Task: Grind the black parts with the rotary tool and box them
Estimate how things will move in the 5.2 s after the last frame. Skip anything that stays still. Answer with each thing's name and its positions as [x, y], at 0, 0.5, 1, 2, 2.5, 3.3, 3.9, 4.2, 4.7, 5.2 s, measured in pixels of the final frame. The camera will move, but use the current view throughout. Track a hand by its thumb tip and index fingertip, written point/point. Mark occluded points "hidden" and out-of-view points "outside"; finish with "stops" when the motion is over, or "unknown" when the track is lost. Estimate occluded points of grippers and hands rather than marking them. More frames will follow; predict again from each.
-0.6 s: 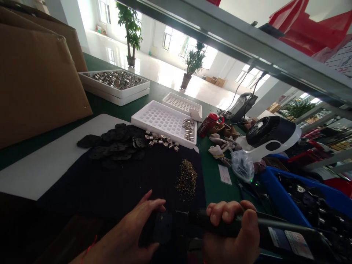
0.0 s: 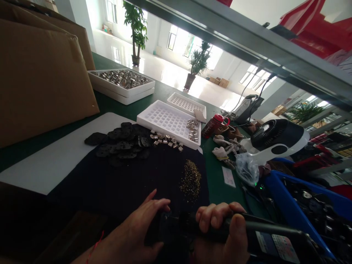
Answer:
black electric rotary tool: [245, 232] [232, 219] [220, 218] [261, 220] [262, 250] [239, 257] [227, 236] [216, 228] [282, 250] [270, 231]
right hand: [239, 212]/[230, 207] [215, 196]/[212, 204] [200, 198]/[201, 203] [254, 196]/[248, 201] [261, 231]/[249, 224] [237, 248]/[230, 235] [210, 213]/[207, 217] [194, 205]/[196, 213] [271, 224]/[265, 216] [261, 208]/[256, 208]

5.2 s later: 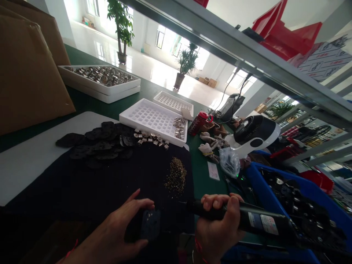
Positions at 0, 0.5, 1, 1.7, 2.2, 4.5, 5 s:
black electric rotary tool: [240, 215] [240, 209] [240, 212] [215, 220] [207, 219] hidden hidden
right hand: [233, 195]/[231, 196] [232, 189]/[229, 192] [232, 190]/[229, 194] [209, 205]/[205, 202] [200, 204]/[197, 202] unknown

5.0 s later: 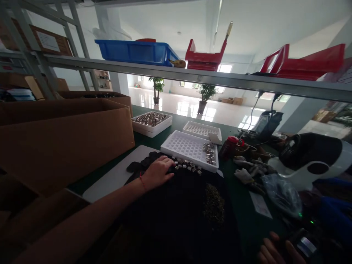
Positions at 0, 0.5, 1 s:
small silver metal cylinder: hidden [186, 195] [189, 240]
left hand: [176, 172]/[176, 166] [185, 194]/[187, 196] [182, 241]/[186, 224]

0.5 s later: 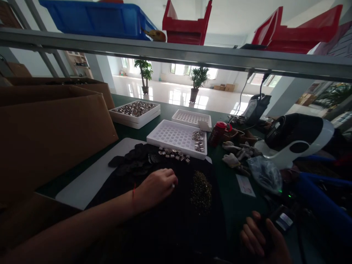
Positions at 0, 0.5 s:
small silver metal cylinder: [173, 186] [174, 229]
left hand: [172, 185]/[174, 187] [168, 231]/[172, 215]

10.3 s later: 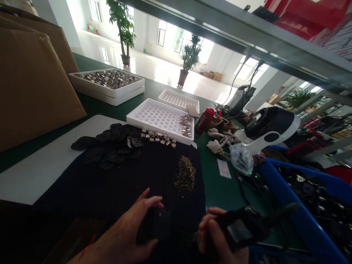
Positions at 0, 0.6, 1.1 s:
black electric rotary tool: hidden [286, 231] [250, 216]

